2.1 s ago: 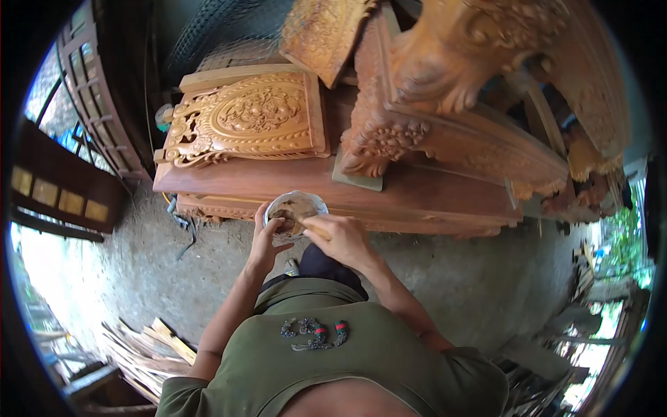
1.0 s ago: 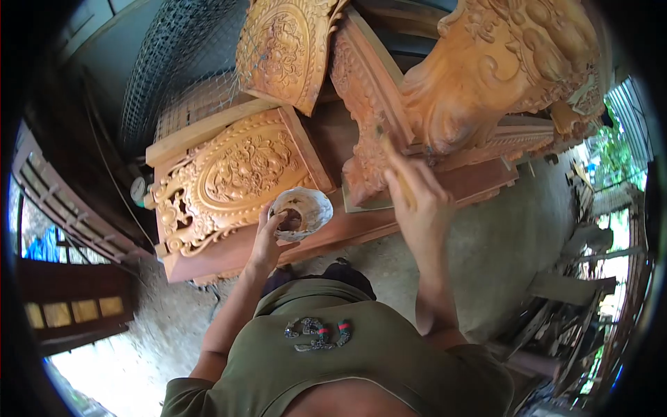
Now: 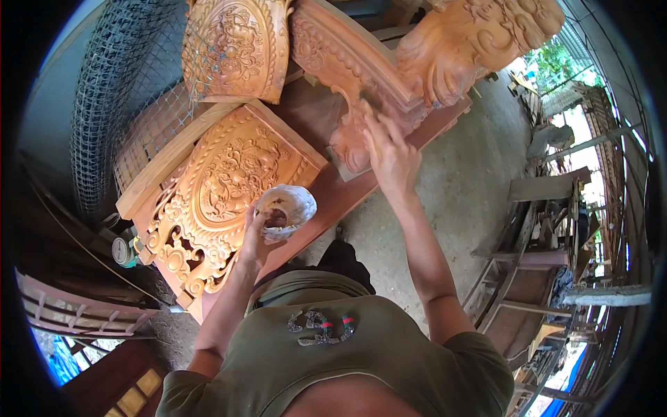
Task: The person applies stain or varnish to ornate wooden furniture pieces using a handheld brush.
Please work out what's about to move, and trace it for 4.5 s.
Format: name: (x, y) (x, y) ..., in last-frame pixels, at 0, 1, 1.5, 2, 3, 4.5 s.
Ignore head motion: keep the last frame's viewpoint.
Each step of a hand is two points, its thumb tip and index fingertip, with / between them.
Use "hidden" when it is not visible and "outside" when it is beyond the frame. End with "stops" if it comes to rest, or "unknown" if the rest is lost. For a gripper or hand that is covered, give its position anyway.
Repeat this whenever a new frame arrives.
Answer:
white plastic stain container: (285, 211) (283, 215) (286, 213) (286, 212) (297, 206) (298, 197)
wooden-handled paintbrush: (368, 117) (345, 139) (356, 153) (371, 149) (388, 153) (384, 99)
left hand: (269, 213)/(262, 202) (265, 218)/(259, 207) (265, 215)/(259, 204) (268, 216)/(262, 206) (281, 209)/(274, 199) (281, 200)/(269, 190)
right hand: (363, 135)/(363, 117) (344, 159)/(341, 151) (355, 175)/(355, 165) (366, 164)/(368, 159) (386, 165)/(385, 154) (380, 101)/(381, 95)

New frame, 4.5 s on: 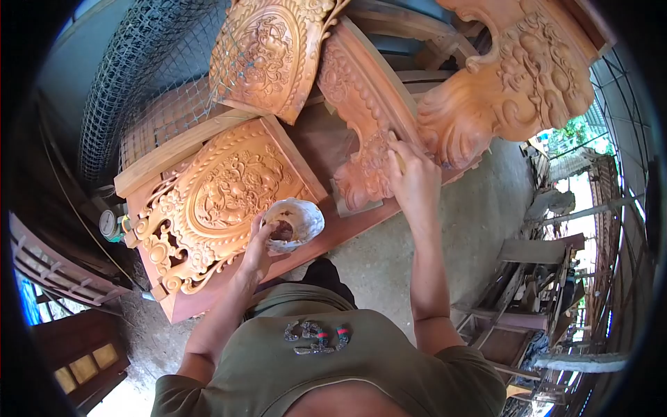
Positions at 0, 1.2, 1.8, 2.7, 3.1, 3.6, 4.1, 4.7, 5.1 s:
white plastic stain container: (292, 225) (292, 207) (288, 217) (282, 214) (274, 210) (244, 198) (228, 180) (236, 186) (250, 191)
wooden-handled paintbrush: (396, 150) (346, 171) (362, 147) (546, 7) outside outside outside outside outside
left hand: (274, 225)/(265, 211) (274, 208)/(266, 194) (269, 218)/(260, 203) (264, 217)/(258, 201) (257, 214)/(254, 198) (227, 203)/(223, 193) (210, 184)/(216, 178) (218, 195)/(217, 187) (230, 199)/(228, 188)
right hand: (392, 152)/(395, 146) (344, 179)/(341, 165) (365, 184)/(366, 160) (539, 27)/(540, 13) outside outside outside outside outside

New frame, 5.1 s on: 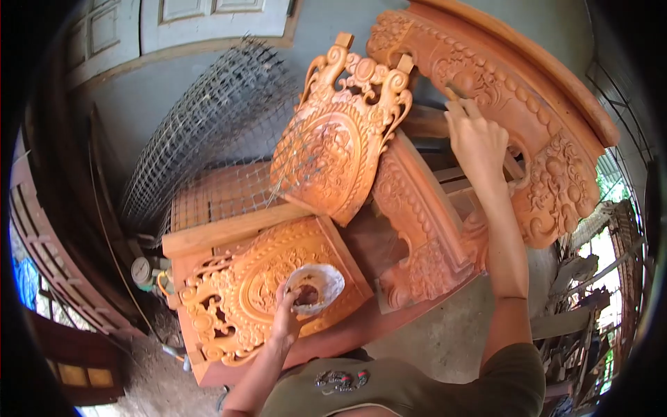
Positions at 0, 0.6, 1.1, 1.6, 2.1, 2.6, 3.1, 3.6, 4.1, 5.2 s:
white plastic stain container: (313, 289) (322, 307) (255, 322) (258, 330) (270, 340) (265, 378) (266, 365) (262, 359) (266, 357) (289, 342)
wooden-handled paintbrush: (455, 100) (329, 317) (370, 289) (361, 303) (380, 305) (327, 217) (372, 299) (328, 233) (368, 286) (350, 300)
left hand: (296, 294)/(291, 282) (309, 315)/(297, 298) (245, 329)/(233, 321) (243, 336)/(243, 328) (259, 351)/(257, 343) (262, 395)/(251, 384) (261, 381)/(251, 370) (255, 373)/(245, 363) (259, 371)/(251, 360) (284, 352)/(258, 349)
right hand: (450, 117)/(452, 115) (332, 324)/(329, 314) (368, 290)/(370, 286) (363, 301)/(361, 299) (383, 305)/(376, 305) (331, 223)/(329, 220) (373, 296)/(368, 295) (331, 233)/(329, 230) (365, 282)/(363, 281) (356, 296)/(349, 292)

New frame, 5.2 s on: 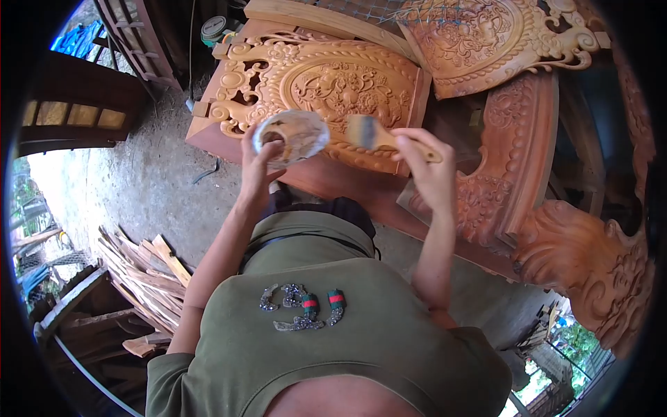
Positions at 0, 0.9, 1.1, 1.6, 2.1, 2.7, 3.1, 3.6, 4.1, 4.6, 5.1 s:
white plastic stain container: (291, 139) (223, 144) (212, 148) (208, 152) (239, 131) (243, 137) (241, 139) (241, 140) (241, 140) (241, 141) (234, 139)
wooden-handled paintbrush: (389, 140) (400, 156) (365, 144) (323, 132) (367, 133) (413, 134) (420, 100) (411, 98) (410, 123) (425, 101) (391, 83)
left hand: (276, 142)/(257, 126) (206, 147)/(200, 142) (194, 153)/(189, 150) (189, 159)/(186, 155) (219, 135)/(216, 126) (223, 138)/(222, 129) (222, 142)/(218, 132) unknown
right hand: (398, 140)/(395, 133) (397, 150)/(400, 152) (362, 141)/(364, 143) (328, 128)/(327, 129) (363, 127)/(365, 127) (414, 127)/(415, 127) (424, 101)/(427, 95) (408, 97)/(409, 94) (410, 119)/(410, 120) (426, 96)/(426, 95) (396, 78)/(394, 79)

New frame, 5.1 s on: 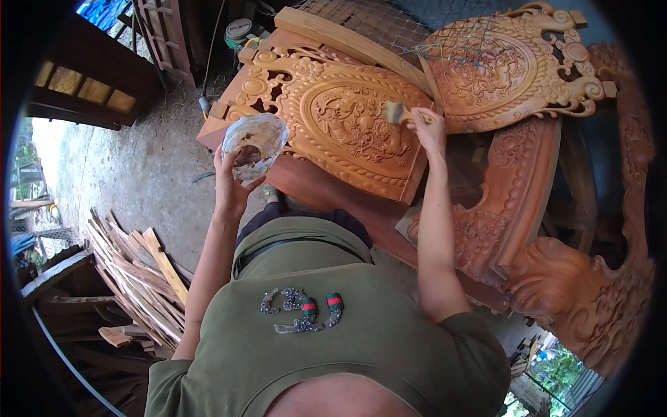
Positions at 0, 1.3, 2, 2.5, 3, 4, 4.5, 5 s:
white plastic stain container: (254, 147) (248, 148) (251, 151) (258, 150) (253, 144) (230, 125) (224, 122) (240, 135)
wooden-handled paintbrush: (407, 115) (315, 102) (330, 117) (419, 161) (372, 132) (403, 108) (346, 94) (410, 126)
left hand: (236, 149)/(229, 139) (229, 148)/(223, 141) (233, 151)/(229, 143) (240, 148)/(237, 142) (233, 142)/(232, 135) (210, 121)/(213, 116) (203, 119)/(207, 114) (221, 133)/(222, 127)
right hand: (413, 111)/(411, 110) (312, 100)/(311, 97) (334, 115)/(335, 115) (418, 158)/(420, 159) (375, 129)/(375, 128) (404, 107)/(410, 105) (349, 92)/(351, 89) (412, 124)/(412, 124)

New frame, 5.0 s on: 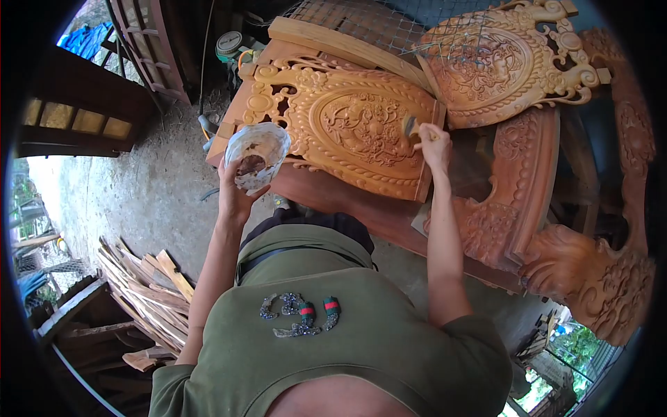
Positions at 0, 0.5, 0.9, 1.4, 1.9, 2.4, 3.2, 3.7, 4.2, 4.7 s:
white plastic stain container: (256, 156) (277, 153) (271, 159) (274, 156) (268, 153) (266, 158) (272, 154) (271, 150) (269, 147) (318, 141)
wooden-handled paintbrush: (419, 128) (424, 132) (387, 160) (414, 154) (390, 129) (413, 119) (365, 98) (333, 102) (429, 126) (334, 147)
left hand: (238, 158)/(236, 149) (258, 155)/(260, 147) (255, 161)/(249, 152) (257, 158)/(251, 148) (250, 158)/(245, 146) (247, 162)/(248, 157) (255, 155)/(253, 151) unknown
right hand: (421, 127)/(420, 126) (428, 128)/(427, 127) (389, 159)/(384, 155) (413, 154)/(415, 148) (393, 130)/(394, 125) (410, 115)/(411, 110) (360, 103)/(359, 94) (332, 102)/(332, 100) (430, 123)/(433, 121) (334, 154)/(335, 142)

